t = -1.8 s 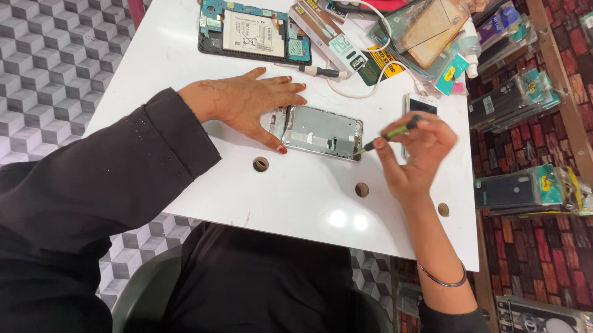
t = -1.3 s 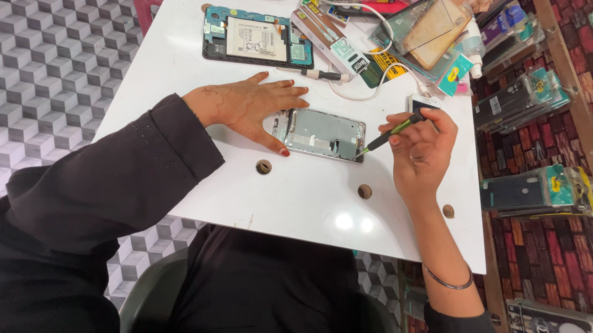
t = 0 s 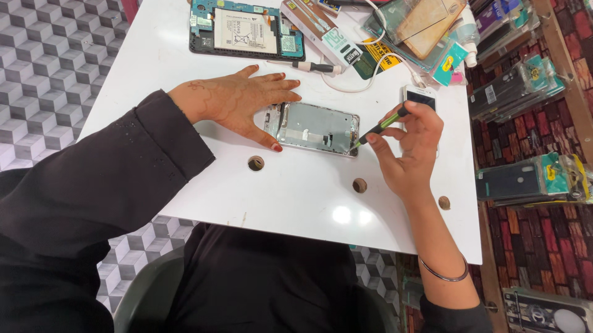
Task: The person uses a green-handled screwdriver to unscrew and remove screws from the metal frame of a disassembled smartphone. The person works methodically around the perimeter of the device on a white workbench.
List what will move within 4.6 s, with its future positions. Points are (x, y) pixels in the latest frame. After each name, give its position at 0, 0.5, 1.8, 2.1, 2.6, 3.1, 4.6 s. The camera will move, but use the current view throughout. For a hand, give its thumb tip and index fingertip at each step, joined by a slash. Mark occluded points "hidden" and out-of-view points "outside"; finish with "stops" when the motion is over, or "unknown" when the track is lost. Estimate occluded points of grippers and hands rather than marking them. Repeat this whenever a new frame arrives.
green and black screwdriver: (382, 126) (381, 122) (382, 128) (381, 129) (380, 130) (380, 127) (359, 143)
right hand: (370, 136)/(408, 105) (376, 133)/(409, 96) (375, 137)/(405, 106) (375, 138)/(405, 107) (367, 142)/(402, 110) (372, 137)/(403, 106) (345, 157)/(355, 124)

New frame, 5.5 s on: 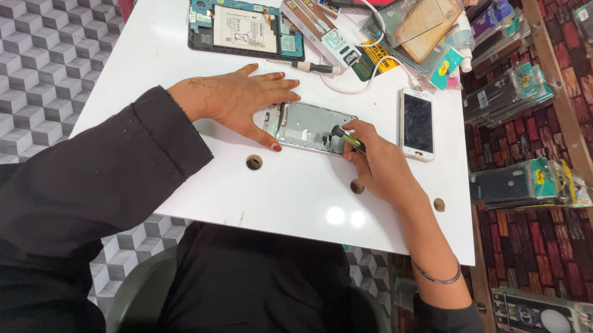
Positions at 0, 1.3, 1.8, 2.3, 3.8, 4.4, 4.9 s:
green and black screwdriver: (348, 139) (407, 107) (411, 117) (393, 127) (384, 130) (385, 128) (386, 125)
left hand: (274, 152)/(294, 97) (273, 151)/(293, 98) (274, 152)/(294, 97) (274, 152)/(294, 98) (317, 160)/(324, 142) outside outside/(347, 317)
right hand: (348, 156)/(348, 125) (402, 112)/(409, 96) (403, 121)/(455, 108) (388, 124)/(422, 107) (385, 131)/(406, 114) (387, 127)/(411, 107) (389, 125)/(413, 105)

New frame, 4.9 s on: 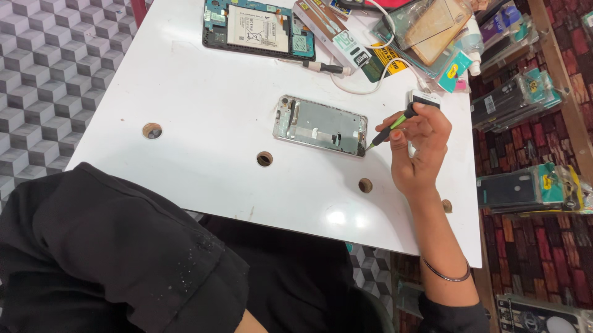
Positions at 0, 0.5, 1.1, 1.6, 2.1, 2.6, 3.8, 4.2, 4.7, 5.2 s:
green and black screwdriver: (391, 128) (389, 128) (382, 126) (378, 127) (379, 129) (384, 128) (387, 120) (384, 122) (389, 125) (389, 123)
left hand: outside/(353, 318) (314, 275)/(323, 249) (317, 264)/(332, 224) (300, 129)/(294, 110) (274, 152)/(295, 99) (279, 148)/(297, 99) (278, 151)/(300, 116) (279, 152)/(299, 119) stops
right hand: (394, 127)/(418, 107) (393, 127)/(415, 108) (377, 132)/(405, 105) (373, 131)/(397, 107) (370, 136)/(401, 109) (373, 136)/(405, 109) (382, 135)/(411, 103) (382, 129)/(410, 101) (383, 132)/(415, 108) (382, 138)/(416, 104)

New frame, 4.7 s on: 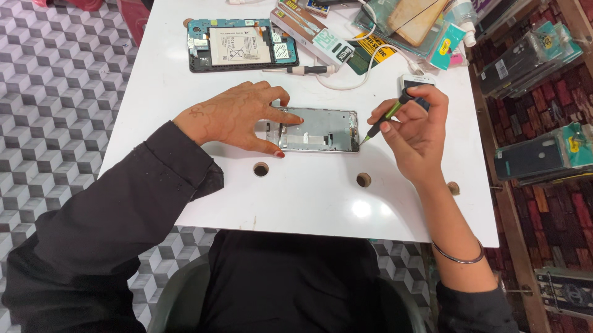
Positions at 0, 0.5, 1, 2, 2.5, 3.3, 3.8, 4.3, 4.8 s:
green and black screwdriver: (385, 117) (384, 116) (387, 121) (387, 120) (381, 122) (368, 125) (353, 127) (350, 120) (349, 127)
right hand: (381, 125)/(409, 97) (381, 131)/(407, 94) (384, 124)/(410, 95) (386, 125)/(408, 97) (378, 129)/(406, 95) (359, 133)/(395, 109) (340, 141)/(367, 112) (352, 124)/(369, 99) (347, 138)/(364, 111)

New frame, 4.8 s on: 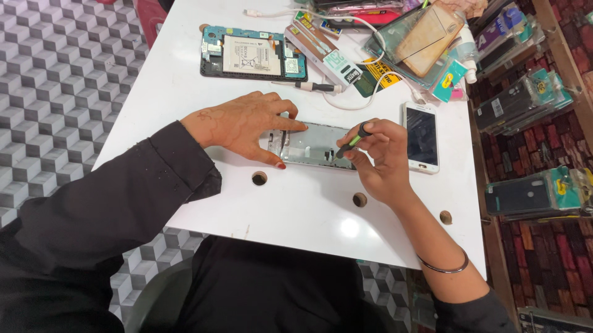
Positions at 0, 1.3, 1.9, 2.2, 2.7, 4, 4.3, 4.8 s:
left hand: (281, 168)/(303, 129) (277, 163)/(300, 128) (279, 156)/(288, 121) (286, 166)/(300, 122) (303, 166)/(305, 133) (302, 167)/(291, 133) stops
right hand: (348, 153)/(368, 128) (348, 145)/(378, 119) (353, 141)/(381, 118) (358, 146)/(384, 123) (360, 136)/(380, 112) (346, 146)/(370, 116) (354, 139)/(379, 109) (345, 147)/(367, 112)

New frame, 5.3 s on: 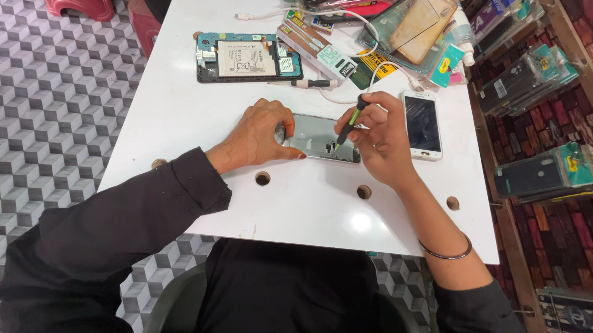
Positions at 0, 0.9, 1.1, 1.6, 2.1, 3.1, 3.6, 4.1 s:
left hand: (300, 161)/(286, 137) (300, 161)/(296, 131) stops
right hand: (353, 133)/(366, 100) (356, 133)/(372, 98) (356, 132)/(372, 98) (344, 137)/(365, 105) (345, 136)/(367, 108) (340, 139)/(363, 102) (340, 141)/(369, 102) (342, 136)/(369, 96)

